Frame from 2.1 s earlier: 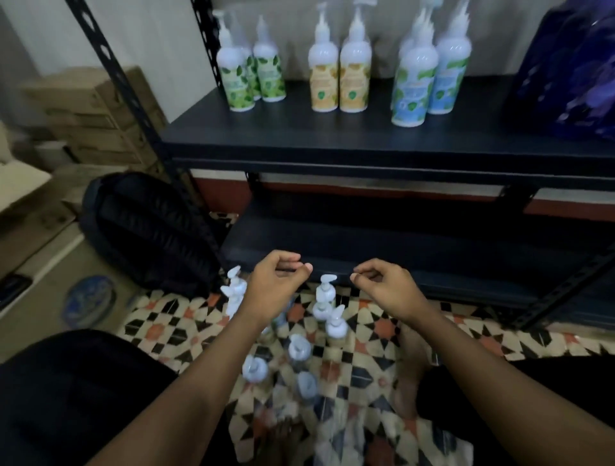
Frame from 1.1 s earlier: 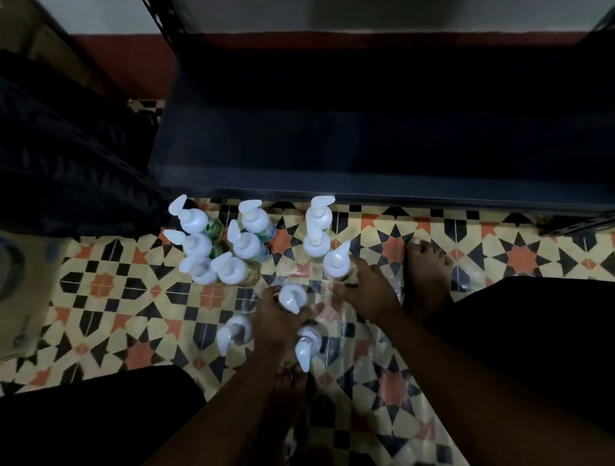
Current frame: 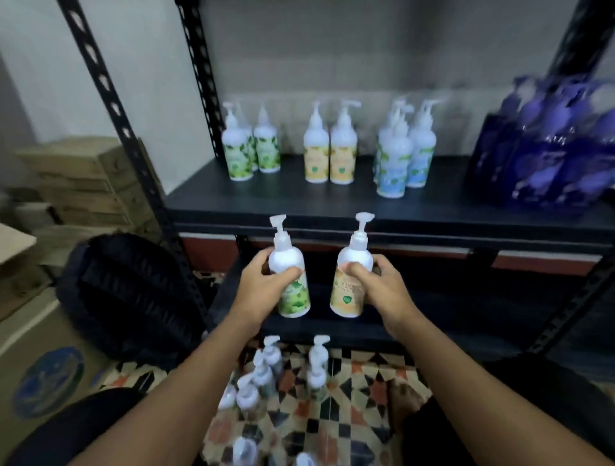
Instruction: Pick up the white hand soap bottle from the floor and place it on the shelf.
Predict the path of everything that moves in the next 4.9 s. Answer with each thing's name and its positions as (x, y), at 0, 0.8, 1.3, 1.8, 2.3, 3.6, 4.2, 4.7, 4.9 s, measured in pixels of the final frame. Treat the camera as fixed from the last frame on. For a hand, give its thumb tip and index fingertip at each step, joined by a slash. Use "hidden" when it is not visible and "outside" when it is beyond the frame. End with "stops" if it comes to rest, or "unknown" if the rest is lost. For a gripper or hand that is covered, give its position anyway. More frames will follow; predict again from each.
white pump bottle with green label: (289, 276) (292, 244) (293, 234) (275, 210) (257, 162) (255, 168) (251, 169) (246, 170) (240, 172)
white pump bottle with yellow label: (352, 276) (351, 250) (360, 248) (352, 226) (316, 157) (313, 166) stops
left hand: (298, 271)/(290, 255) (291, 215)/(296, 229) (318, 244)/(283, 212) (300, 215)/(278, 204) (274, 164)/(252, 151) (269, 166)/(246, 158) (265, 168)/(245, 159) (260, 168)/(240, 163) (254, 170)/(237, 170)
right hand: (344, 267)/(352, 264) (351, 220)/(338, 240) (339, 258)/(344, 249) (330, 234)/(344, 216) (296, 165)/(309, 154) (302, 184)/(317, 172) (305, 181)/(320, 172) (298, 184)/(315, 175) (301, 189)/(319, 173)

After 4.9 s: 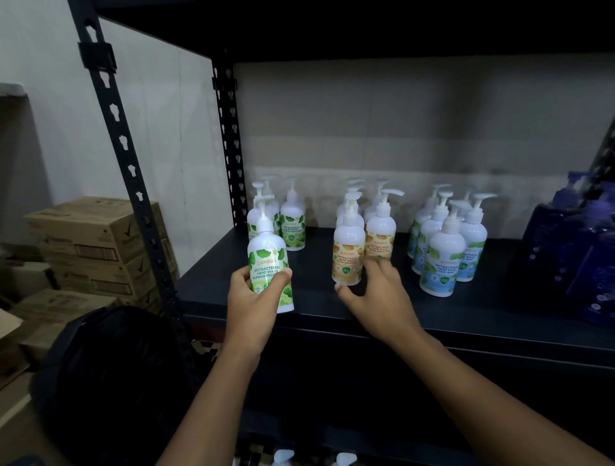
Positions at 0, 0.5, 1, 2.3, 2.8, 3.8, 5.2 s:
white pump bottle with green label: (269, 264) (287, 256) (288, 251) (287, 229) stops
left hand: (288, 269)/(265, 263) (308, 270)/(288, 252) (312, 278)/(275, 260) (298, 249)/(282, 254) (305, 265)/(280, 264) outside outside
right hand: (338, 285)/(356, 263) (344, 297)/(368, 275) (344, 299)/(369, 275) (344, 297)/(368, 276) (348, 302)/(366, 286) outside outside

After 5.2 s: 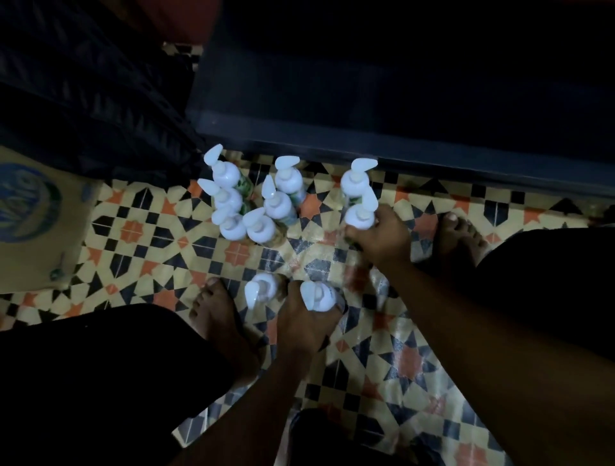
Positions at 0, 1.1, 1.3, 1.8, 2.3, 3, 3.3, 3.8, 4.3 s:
white pump bottle with green label: (360, 217) hidden hidden hidden hidden hidden hidden hidden outside

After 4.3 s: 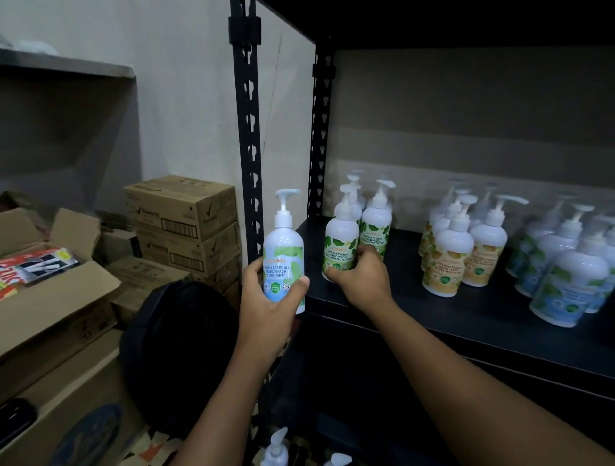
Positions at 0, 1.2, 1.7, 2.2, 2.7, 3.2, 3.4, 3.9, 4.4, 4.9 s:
white pump bottle with blue label: (283, 261) (284, 267) (344, 297) (599, 320) outside outside outside outside outside outside
left hand: (306, 277)/(276, 257) (308, 283)/(278, 263) (366, 313)/(339, 294) outside/(584, 315) outside outside outside outside/(612, 317) outside/(606, 312) outside/(614, 360)
right hand: (325, 270)/(347, 255) (328, 257)/(349, 252) (401, 300)/(408, 287) outside outside outside outside outside outside outside

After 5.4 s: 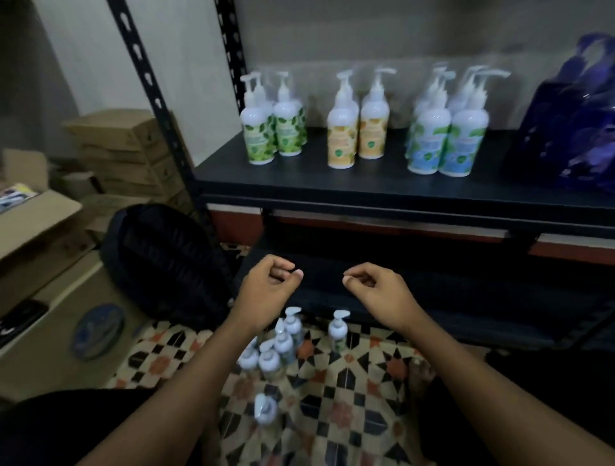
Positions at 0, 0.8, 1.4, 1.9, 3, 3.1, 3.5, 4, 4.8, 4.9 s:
white pump bottle with yellow label: (265, 410) (265, 410) (262, 409) (253, 366) (297, 231) (298, 228) (311, 222) (317, 205) (329, 139) (330, 140)
white pump bottle with yellow label: (270, 362) (270, 362) (270, 361) (298, 341) (351, 229) (353, 226) (369, 228) (381, 205) (377, 139) (379, 139)
left hand: (300, 271)/(294, 272) (260, 431)/(246, 417) (271, 410)/(261, 406) (261, 370)/(257, 359) (301, 232)/(305, 231) (311, 240)/(300, 224) (329, 234)/(305, 209) (340, 216)/(316, 202) (347, 158)/(320, 136) (348, 160)/(320, 137)
right hand: (345, 277)/(343, 278) (284, 382)/(285, 365) (268, 371)/(274, 362) (292, 348)/(298, 327) (340, 215)/(336, 221) (340, 236)/(342, 224) (361, 242)/(355, 225) (360, 222)/(368, 204) (360, 156)/(373, 141) (361, 161)/(377, 139)

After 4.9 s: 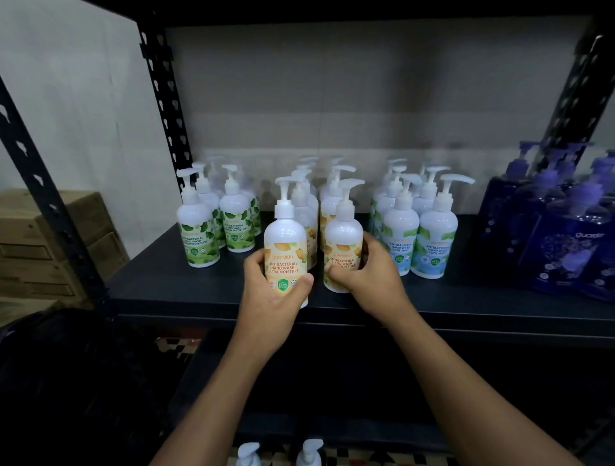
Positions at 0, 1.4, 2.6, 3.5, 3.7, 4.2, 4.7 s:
white pump bottle with yellow label: (286, 254) (284, 257) (300, 243) stops
white pump bottle with yellow label: (343, 247) (335, 230) stops
left hand: (309, 276)/(274, 249) (308, 282)/(276, 255) (318, 276)/(287, 256) (295, 327)/(267, 295) (278, 413)/(261, 389) outside outside
right hand: (325, 273)/(340, 244) (326, 263)/(346, 246) (333, 289)/(347, 274) (343, 330)/(343, 311) (343, 407)/(338, 389) outside outside/(317, 464)

